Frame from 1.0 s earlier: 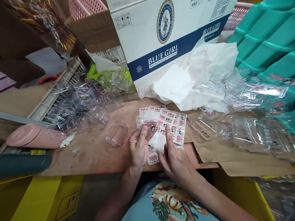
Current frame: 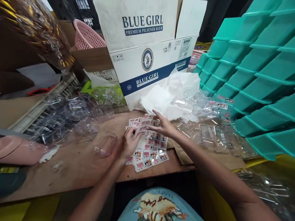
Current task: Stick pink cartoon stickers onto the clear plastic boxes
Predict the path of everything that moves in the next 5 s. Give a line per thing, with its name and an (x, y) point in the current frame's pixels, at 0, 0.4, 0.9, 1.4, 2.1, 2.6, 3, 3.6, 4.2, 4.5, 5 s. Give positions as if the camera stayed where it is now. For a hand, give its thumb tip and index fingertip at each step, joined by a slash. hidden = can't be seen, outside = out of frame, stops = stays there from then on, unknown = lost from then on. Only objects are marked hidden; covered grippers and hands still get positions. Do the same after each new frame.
partly used pink cartoon sticker sheet: (147, 134) (151, 136) (154, 139) (142, 141) (141, 135) (137, 143) (140, 149) (141, 152) (141, 152) (144, 150) (142, 151)
left hand: (141, 133)/(139, 133) (135, 129)/(140, 125) (140, 131)/(139, 128) (140, 133)/(137, 129) (132, 130)/(130, 127) (136, 128)/(135, 127) (138, 130)/(140, 129) (141, 132)/(142, 132) (141, 132)/(142, 132) (140, 132)/(141, 132) (144, 134)/(145, 123)
right hand: (148, 125)/(150, 113) (150, 121)/(154, 126) (155, 128)/(156, 127) (141, 126)/(137, 118) (148, 123)/(152, 115) (140, 124)/(141, 123) (138, 128)/(136, 129) (143, 123)/(143, 127) (142, 127)/(141, 129) (146, 121)/(146, 126) (146, 127)/(142, 122)

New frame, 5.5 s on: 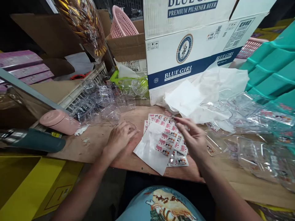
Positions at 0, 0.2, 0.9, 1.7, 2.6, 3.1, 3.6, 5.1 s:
clear plastic box: (126, 130) (128, 132) (157, 134) (156, 137) (240, 98) hidden hidden hidden
partly used pink cartoon sticker sheet: (158, 145) (158, 145) (158, 145) (158, 145) (143, 132) (154, 137) (164, 140) (163, 143)
pink cartoon sticker: (172, 118) (162, 128) (159, 134) (159, 136) hidden hidden hidden hidden
pink cartoon sticker: hidden hidden hidden hidden hidden hidden (156, 123) (152, 104)
left hand: (139, 132)/(136, 131) (138, 126)/(137, 129) (160, 139)/(159, 133) (156, 136)/(157, 134) (153, 128)/(148, 119) (152, 126)/(150, 123) (158, 128)/(159, 127) (121, 122)/(112, 112)
right hand: (178, 125)/(175, 119) (166, 137)/(162, 126) (175, 146)/(166, 136) (170, 146)/(164, 136) (237, 101)/(251, 84) (169, 122)/(167, 114) (159, 126)/(158, 125) (143, 128)/(152, 105)

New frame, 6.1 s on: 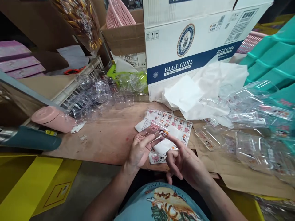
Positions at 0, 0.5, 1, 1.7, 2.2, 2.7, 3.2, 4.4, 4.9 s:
clear plastic box: (154, 131) (155, 132) (155, 132) (156, 132) (156, 132) (155, 131) (158, 134) (271, 88) hidden
partly used pink cartoon sticker sheet: (162, 141) (162, 141) (162, 141) (162, 141) (162, 141) (162, 141) (162, 141) (165, 137) (161, 132)
left hand: (155, 135)/(155, 128) (158, 137)/(157, 130) (158, 137)/(156, 131) (158, 136)/(156, 130) (158, 137)/(157, 131) (158, 137)/(156, 131) (156, 130)/(157, 129) (162, 129)/(159, 115) (154, 125)/(150, 115)
right hand: (178, 148)/(164, 135) (176, 145)/(163, 135) (176, 143)/(163, 135) (176, 144)/(164, 135) (175, 144)/(163, 135) (173, 144)/(163, 136) (158, 152)/(164, 132) (256, 91)/(276, 75) (165, 121)/(165, 119)

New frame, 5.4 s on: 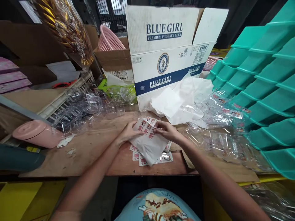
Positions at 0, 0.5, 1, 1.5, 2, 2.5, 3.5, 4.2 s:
clear plastic box: hidden (135, 124) (135, 124) (135, 124) (124, 116) (152, 123) (146, 132) (146, 133)
partly used pink cartoon sticker sheet: (148, 140) (152, 140) (154, 144) (157, 143) (155, 140) stops
pink cartoon sticker: hidden (151, 131) (152, 130) (155, 123) (151, 110) (167, 104) (149, 131) (148, 132)
right hand: (153, 131)/(154, 131) (153, 131)/(152, 129) (154, 128)/(154, 132) (156, 126)/(153, 124) (156, 124)/(156, 112) (150, 124)/(166, 108) (170, 142)/(154, 134) (164, 144)/(153, 134)

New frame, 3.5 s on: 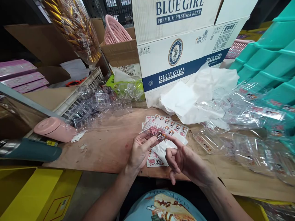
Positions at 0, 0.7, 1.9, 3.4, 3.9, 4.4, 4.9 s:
pink cartoon sticker: (157, 133) (156, 134) (158, 144) (158, 135) (157, 135) hidden hidden
bunch of clear plastic boxes: hidden hidden hidden (208, 141) (208, 141) (208, 141) (216, 138)
left hand: (158, 137)/(157, 132) (157, 138)/(157, 132) (153, 136)/(153, 131) (159, 139)/(158, 134) (157, 139)/(157, 136) (157, 134)/(156, 132) (187, 124)/(181, 120)
right hand: (183, 147)/(163, 135) (175, 149)/(162, 135) (171, 173)/(162, 143) (175, 144)/(163, 138) (172, 144)/(163, 136) (160, 152)/(161, 134) (209, 148)/(214, 127)

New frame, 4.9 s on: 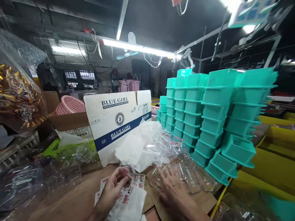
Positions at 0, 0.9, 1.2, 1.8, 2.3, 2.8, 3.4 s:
teal plastic container: hidden outside outside (291, 212) outside (256, 132) (237, 131)

